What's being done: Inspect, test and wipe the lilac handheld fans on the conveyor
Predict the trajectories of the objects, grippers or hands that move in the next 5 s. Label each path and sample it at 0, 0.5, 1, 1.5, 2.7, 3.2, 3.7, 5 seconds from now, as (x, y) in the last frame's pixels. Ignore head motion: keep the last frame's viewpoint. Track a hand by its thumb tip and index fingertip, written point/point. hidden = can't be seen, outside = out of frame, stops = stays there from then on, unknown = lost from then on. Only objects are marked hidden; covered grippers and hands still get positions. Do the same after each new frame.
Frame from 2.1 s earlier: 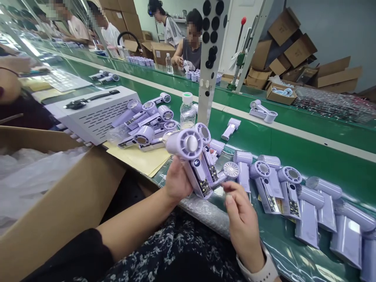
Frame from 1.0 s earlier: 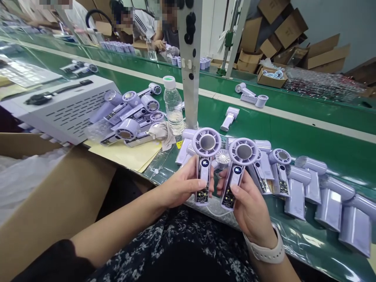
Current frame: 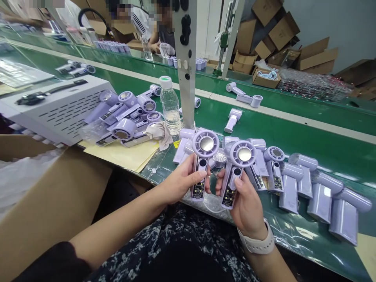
lilac handheld fan: (201, 161) (198, 163) (202, 171) (204, 173) (200, 213) (162, 154) (198, 216) (184, 200)
lilac handheld fan: (236, 171) (235, 173) (233, 180) (238, 183) (249, 219) (316, 208) (250, 234) (231, 203)
left hand: (210, 172)/(206, 169) (210, 171)/(203, 160) (199, 167)/(201, 161) (204, 168)/(213, 176) (204, 210)/(208, 188) (190, 200)/(152, 146) (200, 212)/(224, 195) (185, 194)/(190, 183)
right hand: (234, 176)/(226, 171) (240, 174)/(225, 174) (243, 175)/(231, 172) (248, 174)/(232, 177) (241, 241)/(255, 181) (262, 213)/(284, 180) (241, 215)/(244, 207) (235, 196)/(247, 171)

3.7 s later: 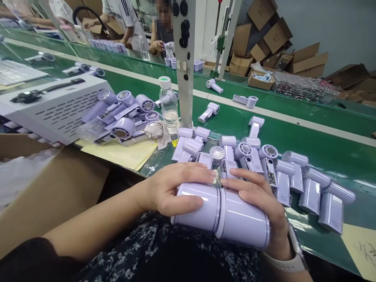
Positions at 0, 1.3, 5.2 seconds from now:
lilac handheld fan: (197, 205) (184, 192) hidden
lilac handheld fan: (244, 219) (227, 195) hidden
left hand: (199, 203)/(221, 186) (184, 187)/(189, 175) unknown
right hand: (236, 205)/(238, 194) (231, 189)/(242, 164) unknown

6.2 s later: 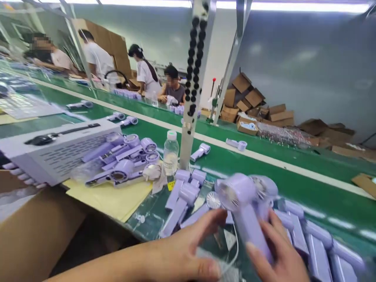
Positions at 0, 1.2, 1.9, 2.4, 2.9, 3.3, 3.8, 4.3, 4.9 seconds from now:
lilac handheld fan: (246, 211) (197, 195) (189, 203) (131, 191) (95, 202) (134, 201) (182, 217) (179, 227) (181, 221)
lilac handheld fan: (266, 197) (210, 187) (205, 192) (157, 179) (118, 190) (152, 183) (203, 199) (201, 206) (200, 201)
white wiping cloth: (156, 175) (156, 175) (156, 175) (156, 183) (157, 196) (158, 214) (187, 246) (181, 270) (187, 247)
white charging cable: (234, 255) (210, 238) (214, 238) stops
left hand: (233, 258)/(237, 199) (180, 190)/(204, 200) (170, 200)/(200, 210) (108, 183)/(149, 194) (62, 196)/(113, 204) (112, 187)/(149, 202) (168, 198)/(203, 206) (168, 202)/(196, 221) (169, 195)/(205, 212)
right hand: (233, 237)/(236, 216) (206, 235)/(203, 259) (210, 229)/(204, 255) (197, 217)/(197, 219) unknown

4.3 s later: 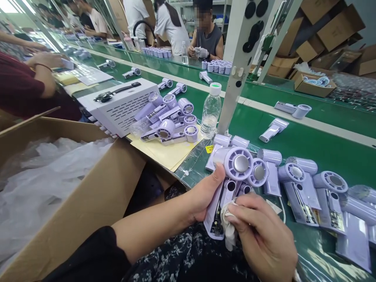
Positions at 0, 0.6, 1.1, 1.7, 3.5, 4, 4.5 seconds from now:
lilac handheld fan: (228, 188) (230, 183) (232, 189) (230, 192) (176, 163) (203, 162) (207, 162)
lilac handheld fan: (256, 174) (256, 169) (264, 175) (259, 181) (198, 145) (215, 117) (215, 115)
white wiping cloth: (230, 223) (237, 210) (236, 203) (232, 217) hidden hidden hidden
left hand: (216, 163)/(245, 187) (218, 156)/(257, 180) (223, 159)/(261, 182) (220, 163)/(248, 193) (155, 146)/(191, 166) (194, 175)/(227, 165) (219, 204)/(223, 188)
right hand: (233, 212)/(228, 214) (235, 209)/(230, 191) (241, 206)/(231, 201) (240, 213)/(227, 209) unknown

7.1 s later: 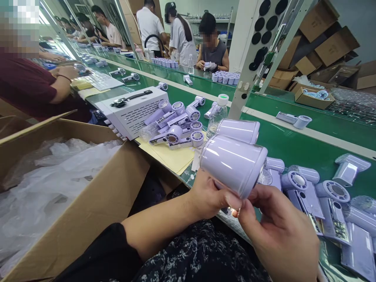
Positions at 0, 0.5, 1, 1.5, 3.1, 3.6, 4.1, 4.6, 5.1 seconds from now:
lilac handheld fan: hidden (232, 171) (225, 165) (176, 163) hidden (160, 153) (210, 168) (264, 184) (252, 180)
lilac handheld fan: hidden (239, 132) (245, 143) (195, 144) hidden (177, 146) (249, 172) (324, 215) (298, 201)
lilac handheld fan: (350, 168) (350, 168) (350, 168) (350, 168) hidden (213, 153) (216, 158) (221, 163) (221, 163)
right hand: (245, 198)/(245, 202) (245, 199)/(245, 204) (256, 188)/(256, 198) (263, 182)/(264, 196) unknown

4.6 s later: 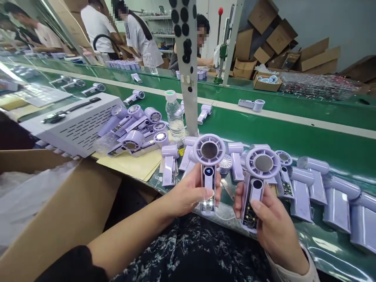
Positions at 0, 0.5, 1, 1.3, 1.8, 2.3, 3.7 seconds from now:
lilac handheld fan: (208, 170) (197, 170) (193, 167) (188, 166) (188, 169) (206, 184) (203, 176)
lilac handheld fan: (257, 183) (239, 177) (241, 185) (238, 180) (237, 184) (241, 193) (236, 184)
left hand: (218, 194)/(218, 174) (200, 185)/(205, 171) (199, 178)/(201, 171) (196, 175)/(199, 166) (190, 175)/(196, 168) (203, 197)/(205, 174) (203, 178)/(206, 166)
right hand: (249, 194)/(242, 186) (234, 190)/(227, 182) (236, 190)/(228, 182) (233, 186)/(225, 181) (238, 183)/(224, 181) (259, 186)/(230, 182) (242, 174)/(242, 161)

